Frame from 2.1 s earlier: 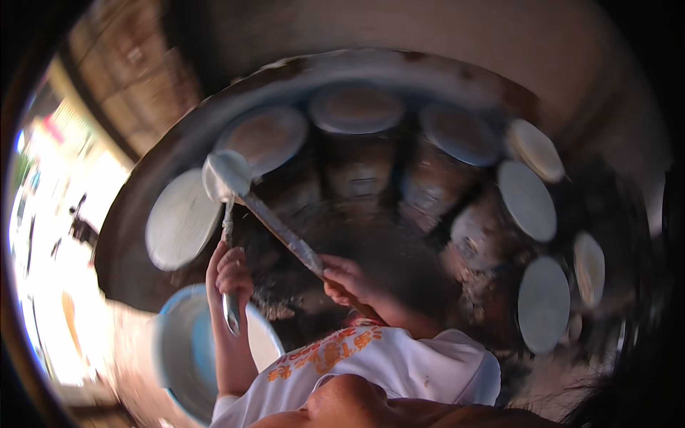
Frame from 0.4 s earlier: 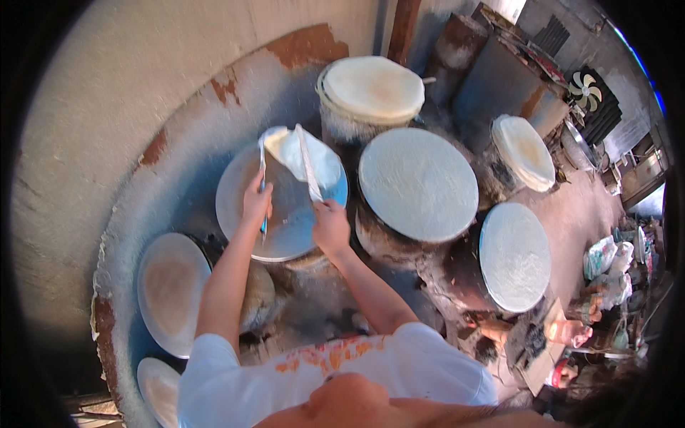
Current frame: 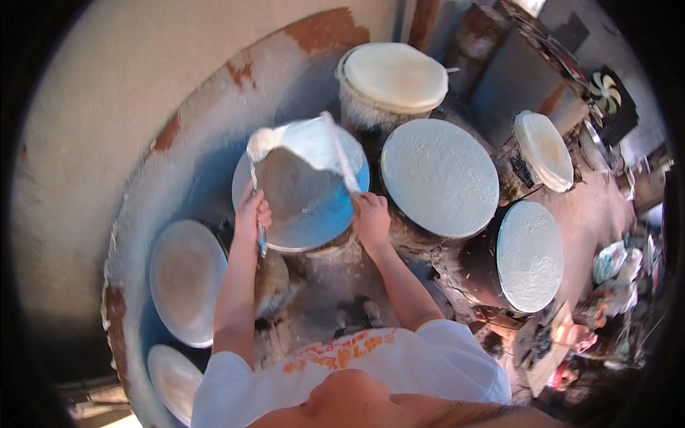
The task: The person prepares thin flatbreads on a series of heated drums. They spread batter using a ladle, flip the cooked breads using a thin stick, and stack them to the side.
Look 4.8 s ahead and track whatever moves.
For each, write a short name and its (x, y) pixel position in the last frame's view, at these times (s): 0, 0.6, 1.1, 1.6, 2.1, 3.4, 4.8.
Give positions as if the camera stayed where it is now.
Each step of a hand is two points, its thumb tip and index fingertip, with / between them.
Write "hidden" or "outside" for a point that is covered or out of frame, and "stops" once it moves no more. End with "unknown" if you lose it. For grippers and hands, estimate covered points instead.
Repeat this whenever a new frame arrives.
metal ladle: (254, 180) (248, 197) (248, 206) (230, 224) (242, 254) (222, 265) (257, 234)
long flat spreading stick: (341, 158) (316, 149) (283, 164) (288, 179) (298, 185) (263, 236) (311, 233)
left hand: (261, 193)/(256, 180) (249, 215)/(252, 226) (255, 229)/(266, 234) (245, 254)/(237, 231) (271, 266)/(245, 259) (230, 297)/(219, 272) (274, 266)/(257, 238)
right hand: (355, 211)/(349, 197) (347, 187)/(337, 176) (338, 169)/(328, 167) (342, 185)/(328, 181) (351, 172)/(337, 172) (279, 258)/(276, 246) (358, 248)/(355, 237)

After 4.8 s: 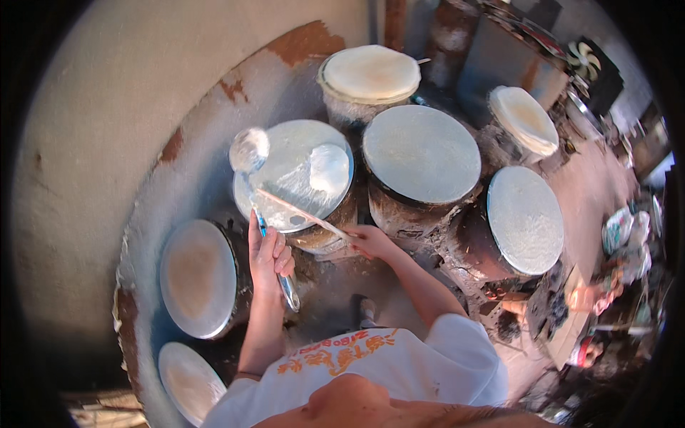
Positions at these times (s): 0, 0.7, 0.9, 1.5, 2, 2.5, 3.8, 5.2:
metal ladle: (255, 203) (287, 170) (287, 170) (300, 210) (279, 227) (284, 237) (197, 251) (168, 310)
long flat spreading stick: (308, 216) (344, 170) (346, 178) (322, 200) (351, 225) (341, 239) (231, 254) (197, 236)
left hand: (270, 229)/(255, 209) (287, 176)/(284, 181) (287, 171)/(282, 182) (297, 210)/(292, 224) (278, 238)/(277, 255) (280, 249)/(279, 261) (204, 273)/(196, 259) (186, 324)/(171, 313)
right hand: (353, 226)/(349, 217) (372, 198)/(370, 187) (373, 199)/(370, 190) (339, 220)/(335, 206) (387, 272)/(386, 256) (388, 287)/(384, 274) (250, 278)/(240, 265) (231, 252)/(218, 247)

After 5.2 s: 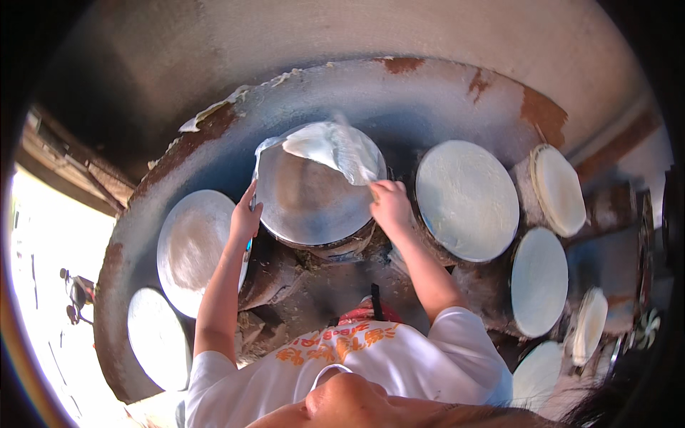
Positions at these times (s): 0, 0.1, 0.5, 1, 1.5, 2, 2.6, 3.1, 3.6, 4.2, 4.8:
metal ladle: (256, 177) (257, 179) (254, 209) (268, 222) (290, 250) (272, 268) (297, 262) (228, 230) (180, 284) (225, 254) (290, 200)
long flat spreading stick: (359, 155) (361, 153) (304, 164) (299, 169) (297, 189) (335, 179) (353, 196) (277, 232) (323, 240) (368, 219) (351, 195)
left hand: (260, 205)/(255, 181) (262, 207)/(256, 183) (269, 236)/(254, 214) (289, 254)/(271, 232) (314, 289)/(294, 267) (308, 308)/(281, 288) (322, 298)/(300, 277) (259, 275)/(231, 247) (225, 329)/(197, 295) (259, 307)/(232, 270) (311, 260)/(293, 224)
right hand: (372, 201)/(366, 185) (378, 196)/(372, 182) (341, 184)/(330, 180) (346, 174)/(335, 170) (347, 171)/(331, 169) (381, 166)/(364, 168) (404, 191)/(394, 189) (298, 262)/(296, 250) (317, 263)/(325, 253) (371, 242)/(371, 232) (383, 226)/(377, 219)

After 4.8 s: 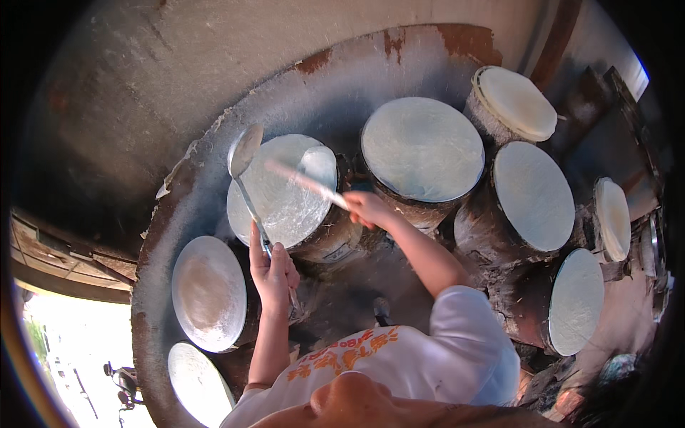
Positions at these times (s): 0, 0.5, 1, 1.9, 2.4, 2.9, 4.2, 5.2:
metal ladle: (245, 201) (271, 172) (265, 176) (225, 227) (208, 276) (191, 275) (176, 325) (222, 335)
long flat spreading stick: (314, 186) (334, 147) (327, 167) (290, 208) (233, 260) (214, 264) (199, 264) (184, 290)
left hand: (279, 245)/(256, 221) (293, 209)/(274, 188) (264, 173)/(260, 184) (225, 232)/(228, 248) (210, 273)/(209, 270) (203, 278)/(192, 268) (200, 338)/(184, 331) (253, 353)/(232, 346)
right hand: (353, 201)/(347, 198) (353, 180)/(348, 171) (367, 191)/(361, 180) (331, 231)/(325, 218) (264, 288)/(255, 274) (249, 282)/(238, 274) (230, 257)/(222, 258) (212, 264)/(206, 268)

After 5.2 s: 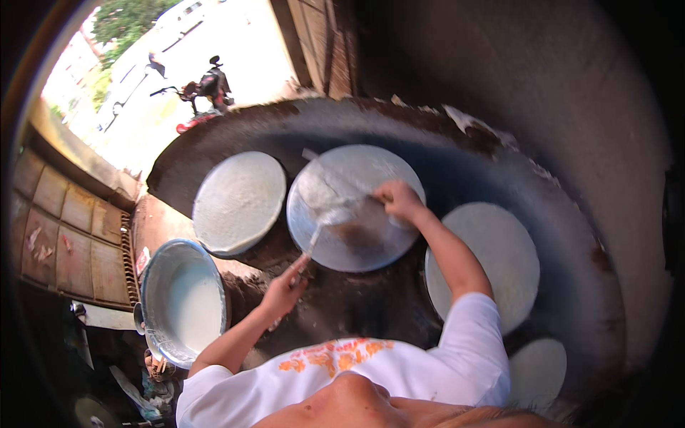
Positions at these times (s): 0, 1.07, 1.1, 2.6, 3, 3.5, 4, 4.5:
metal ladle: (311, 244) (256, 226) (258, 223) (171, 248) (224, 226) (297, 224) (315, 210) (307, 214)
long flat spreading stick: (345, 177) (339, 231) (347, 235) (337, 283) (389, 260) (407, 263) (383, 214) (405, 260)
left hand: (304, 287)/(303, 259) (256, 255)/(254, 232) (258, 254)/(256, 231) (192, 289)/(181, 255) (235, 277)/(224, 241) (297, 273)/(291, 232) (313, 261)/(311, 223) (323, 210)/(334, 206)
right hand: (388, 207)/(380, 199) (402, 245)/(385, 235) (409, 249)/(393, 239) (329, 312)/(336, 303) (376, 298)/(376, 290) (405, 301)/(405, 289) (398, 266)/(401, 253) (406, 299)/(409, 292)

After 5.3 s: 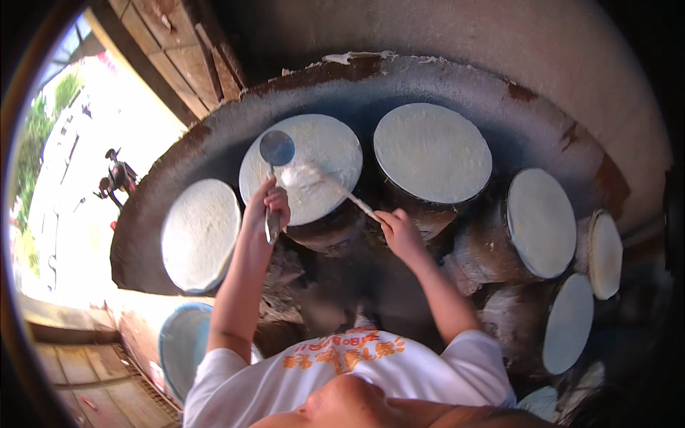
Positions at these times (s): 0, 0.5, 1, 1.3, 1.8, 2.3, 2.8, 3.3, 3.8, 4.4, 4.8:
metal ladle: (272, 177) (279, 213) (211, 351) (233, 326) (225, 322) (225, 322) (225, 322) hidden hidden hidden hidden
long flat spreading stick: (351, 197) (340, 198) (243, 255) (191, 263) (185, 254) (156, 197) (216, 120) (313, 104) (603, 318) (620, 390) (600, 379)
thin round flatbread: (201, 235) (201, 235) (201, 235) (201, 235) (196, 225) (187, 209) (190, 170) (237, 142) (557, 292) (611, 336) (608, 258)
left hand: (271, 177)/(267, 191) (268, 216)/(268, 234) (211, 347)/(213, 354) (237, 311)/(238, 305) (204, 277)/(199, 269) (169, 232)/(165, 230) (158, 158)/(155, 154) (205, 126)/(209, 116) (559, 262)/(568, 258) (636, 300)/(644, 298) (606, 223)/(606, 210)
right hand: (380, 225)/(376, 212) (346, 227)/(346, 214) (297, 295)/(296, 277) (240, 257)/(229, 252) (224, 243)/(220, 240) (202, 210)/(203, 208) (229, 185)/(238, 176) (296, 182)/(305, 180) (547, 340)/(550, 348) (593, 373)/(591, 382) (576, 377)/(574, 380)

